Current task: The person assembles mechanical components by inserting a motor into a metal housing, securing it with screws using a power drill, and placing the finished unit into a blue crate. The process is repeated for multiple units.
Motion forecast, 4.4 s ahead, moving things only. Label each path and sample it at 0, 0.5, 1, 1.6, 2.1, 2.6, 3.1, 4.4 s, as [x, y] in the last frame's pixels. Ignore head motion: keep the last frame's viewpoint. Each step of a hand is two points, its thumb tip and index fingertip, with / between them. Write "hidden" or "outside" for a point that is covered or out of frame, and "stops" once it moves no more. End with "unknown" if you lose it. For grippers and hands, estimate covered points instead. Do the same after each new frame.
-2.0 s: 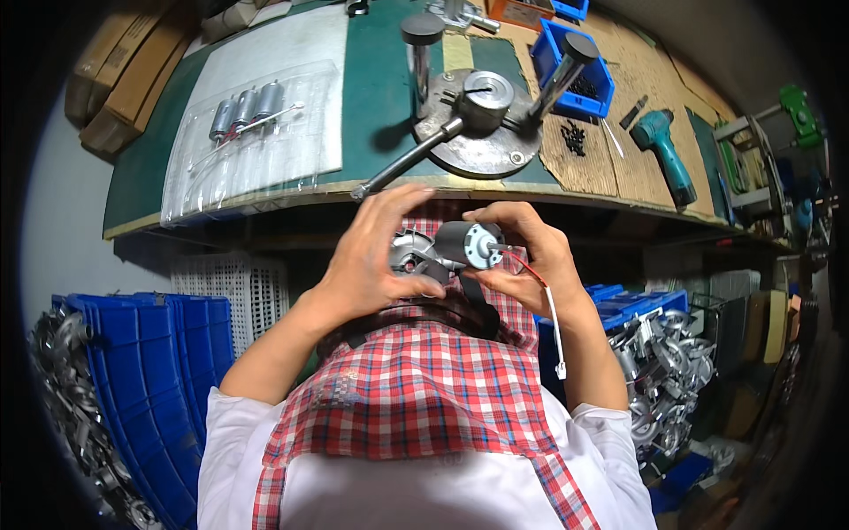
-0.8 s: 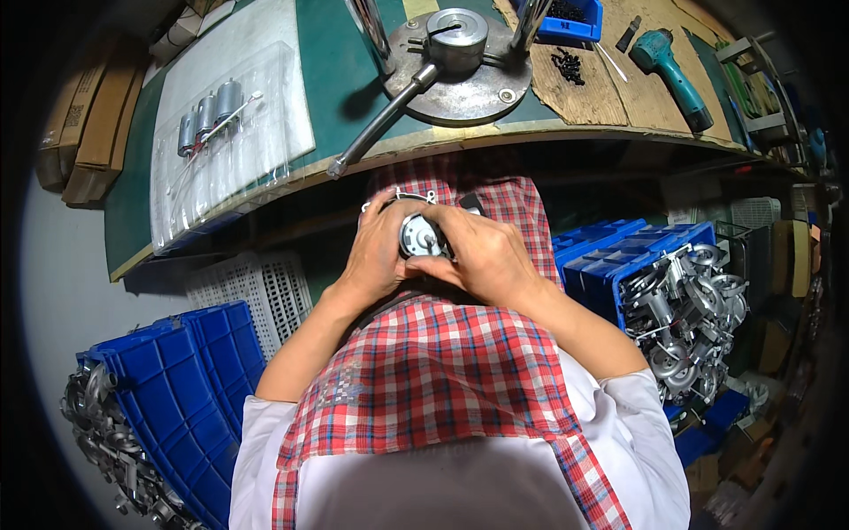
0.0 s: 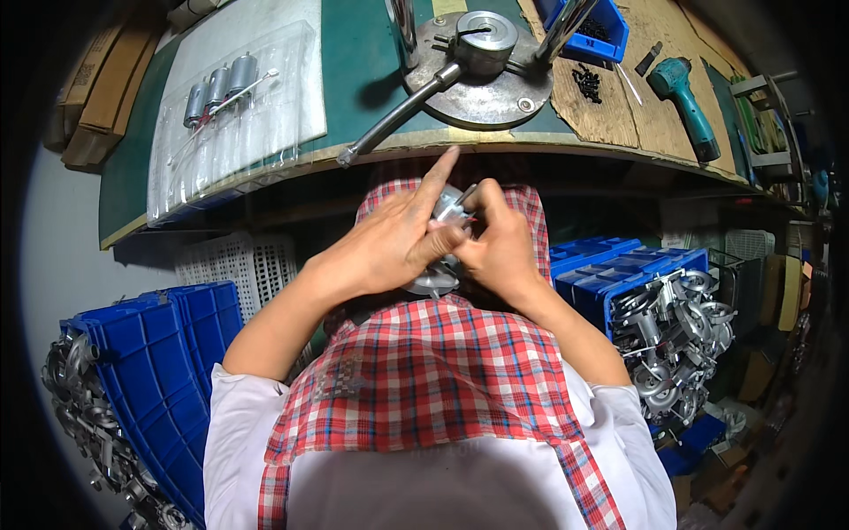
round silver metal housing: [444, 238] [467, 204] [452, 223] [389, 205] [433, 193] [443, 199] [436, 209] [453, 177]
small black screw: hidden hidden hidden hidden [493, 164] [461, 193] hidden hidden
left hand: [467, 233]/[443, 158] [470, 235]/[465, 170] [467, 220]/[448, 164] [427, 216]/[407, 170] [444, 212]/[422, 163] [448, 223]/[432, 174] [439, 221]/[435, 193] [447, 206]/[429, 167]
right hand: [435, 224]/[469, 206] [486, 208]/[466, 197] [463, 224]/[447, 213] [604, 100]/[608, 103] [507, 168]/[513, 152] [487, 198]/[485, 184] [486, 173]/[501, 153] [454, 185]/[449, 172]

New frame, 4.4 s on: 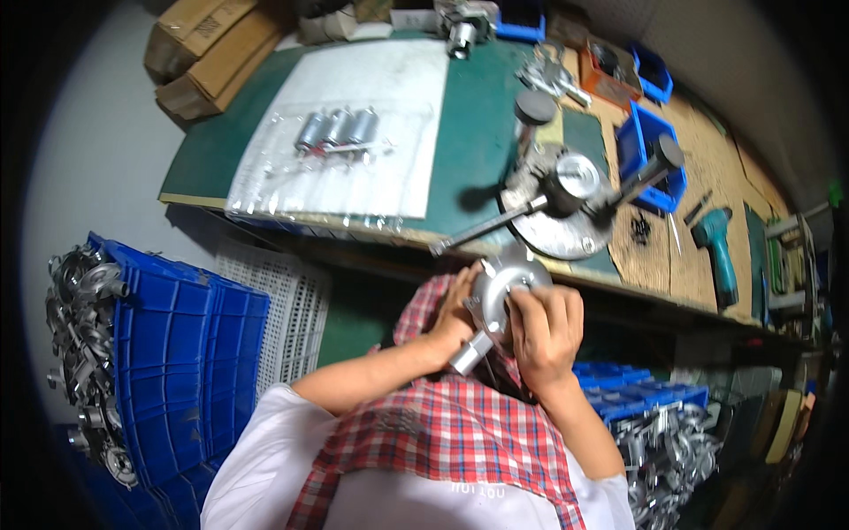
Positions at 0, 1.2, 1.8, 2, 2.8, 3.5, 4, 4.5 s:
round silver metal housing: [511, 289] [497, 288] [500, 300] [484, 306] [401, 305] [432, 315] [440, 319] [443, 322]
teal cordless drill: [716, 249] [716, 249] [716, 249] [716, 249] [728, 243] [560, 372] [561, 372] [563, 365]
left hand: [499, 312]/[493, 274] [498, 298]/[496, 274] [504, 322]/[497, 282] [493, 318]/[484, 281] [423, 301]/[419, 273] [428, 323]/[421, 286] [431, 316]/[433, 288] [436, 320]/[441, 293]
right hand: [517, 302]/[518, 291] [649, 246]/[653, 242] [514, 319]/[515, 311] [504, 325]/[529, 321] [706, 254]/[724, 251] [538, 407]/[541, 388] [543, 406]/[550, 365] [543, 403]/[547, 383]

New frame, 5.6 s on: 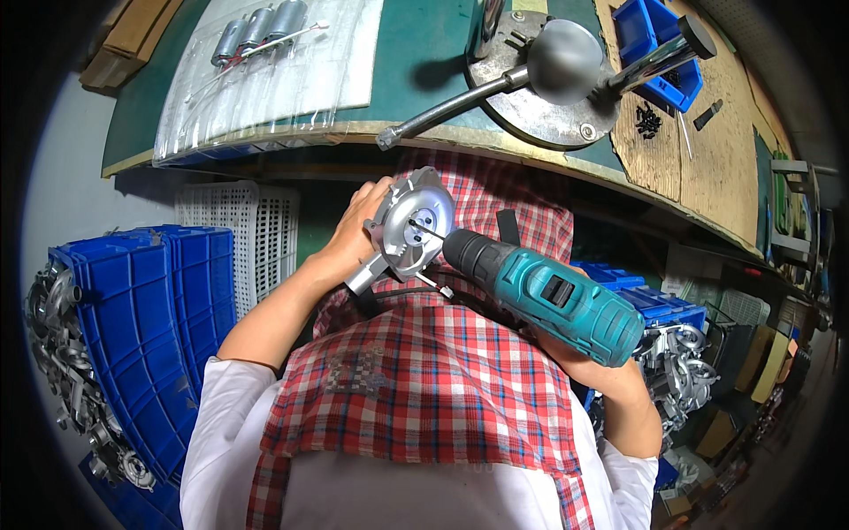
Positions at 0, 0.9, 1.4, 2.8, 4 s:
round silver metal housing: [417, 224] [415, 219] [420, 223] outside [589, 1]
teal cordless drill: [550, 294] [545, 303] [544, 301] [708, 146] [730, 175]
left hand: [405, 230]/[406, 191] [401, 218]/[401, 183] [404, 224]/[407, 190] [564, 59]/[557, 24] [580, 61]/[582, 40]
right hand: [535, 326]/[532, 291] [530, 337]/[536, 293] [526, 336]/[532, 296] [706, 159]/[723, 130] [414, 152]/[429, 161]

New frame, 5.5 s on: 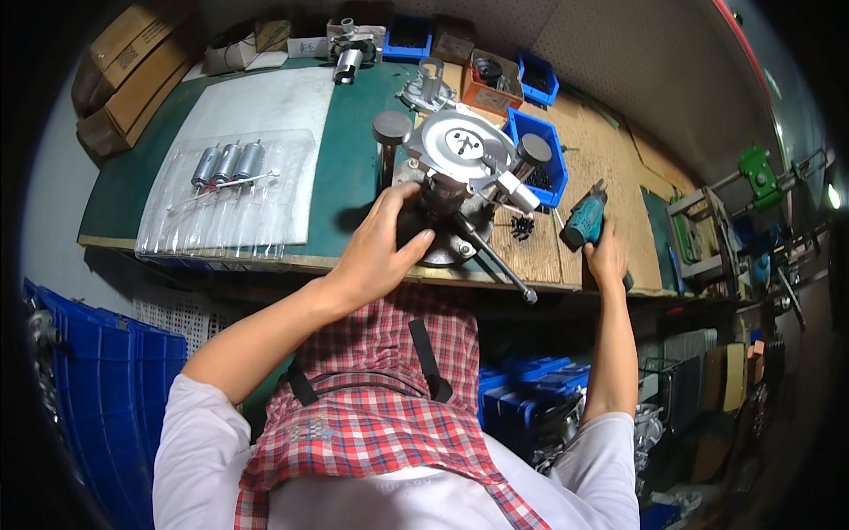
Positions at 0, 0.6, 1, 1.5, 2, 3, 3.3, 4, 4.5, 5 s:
teal cordless drill: [588, 225] [612, 43] [590, 41] [550, 33] [532, 34] [574, 38] [574, 41] [566, 55] [574, 59] [566, 61]
left hand: [431, 233]/[418, 185] [577, 124]/[578, 56] [574, 112]/[557, 55] [555, 88]/[540, 28] [541, 77]/[529, 25] [570, 90]/[567, 35] [568, 98]/[569, 39] [564, 117]/[555, 78] [566, 106]/[551, 55] [561, 105]/[553, 53]
right hand: [593, 248]/[609, 222] [606, 110]/[612, 74] [596, 96]/[609, 59] [593, 65]/[616, 23] [582, 51]/[597, 6] [621, 60]/[627, 15] [628, 74]/[632, 26] [628, 80]/[640, 39] [620, 97]/[639, 25] [616, 78]/[638, 35]

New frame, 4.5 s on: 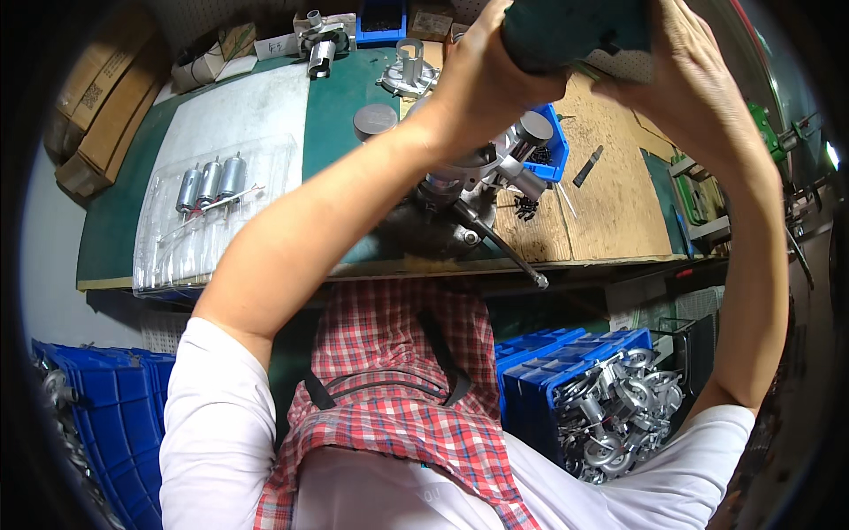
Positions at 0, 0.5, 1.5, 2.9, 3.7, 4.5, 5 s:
teal cordless drill: [573, 29] [564, 31] [561, 27] [527, 26] [527, 28] [492, 30] [689, 116]
left hand: [565, 81]/[542, 26] [560, 80]/[545, 23] [568, 43]/outside [538, 78]/[523, 58] [534, 78]/[512, 67] [546, 59]/[538, 28] [604, 175]/[628, 144]
right hand: [626, 69]/outside [617, 47]/[640, 0] [584, 9]/outside [596, 26]/outside [602, 15]/outside unknown

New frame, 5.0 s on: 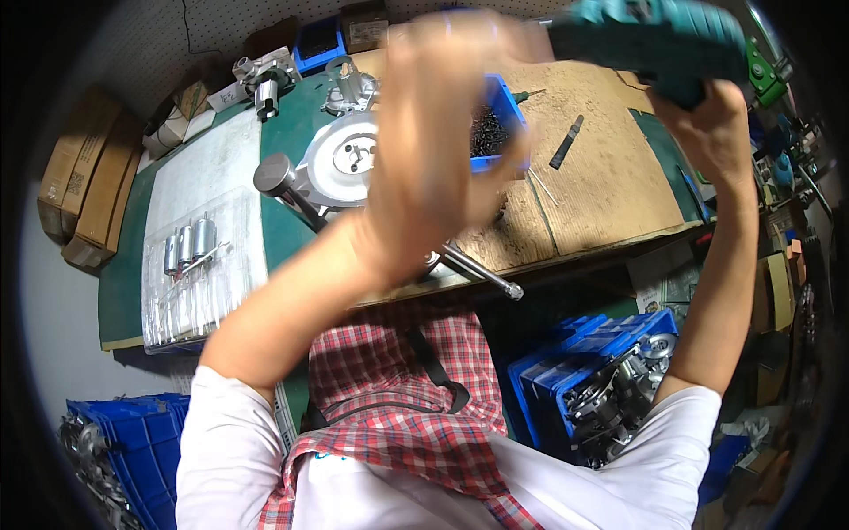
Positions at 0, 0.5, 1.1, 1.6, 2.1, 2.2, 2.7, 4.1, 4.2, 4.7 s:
cylindrical motor with wires: [354, 225] [354, 225] [354, 225] hidden hidden hidden [574, 391] hidden hidden hidden
round silver metal housing: [352, 158] [352, 158] [352, 158] [349, 162] [318, 143] [283, 175] [601, 403] hidden hidden hidden
teal cordless drill: [650, 46] [607, 161] [593, 173] stops
steel clamp fixture lever: [478, 269] [458, 250] [338, 266] [320, 290] stops
silver motor and housing assembly: [265, 85] [265, 85] [265, 85] [265, 85] [265, 85] [265, 85] [265, 85] [275, 82] [265, 84] [139, 261]
left hand: [530, 157]/[539, 107] [528, 309]/[521, 303] [352, 307]/[341, 289] [382, 206]/[390, 219] [364, 192]/[374, 196] [340, 198]/[350, 197] [479, 419]/[498, 354] [279, 105]/[253, 111] [279, 104]/[257, 106] [133, 228]/[137, 215]
right hand: [652, 85]/[666, 68] [624, 172]/[611, 135] [542, 165]/[524, 176] [373, 212]/[356, 236] [303, 254]/[321, 260] [298, 320]/[340, 309] [553, 389]/[573, 349] [747, 348]/[761, 340] [745, 347]/[759, 338] [645, 340]/[652, 309]

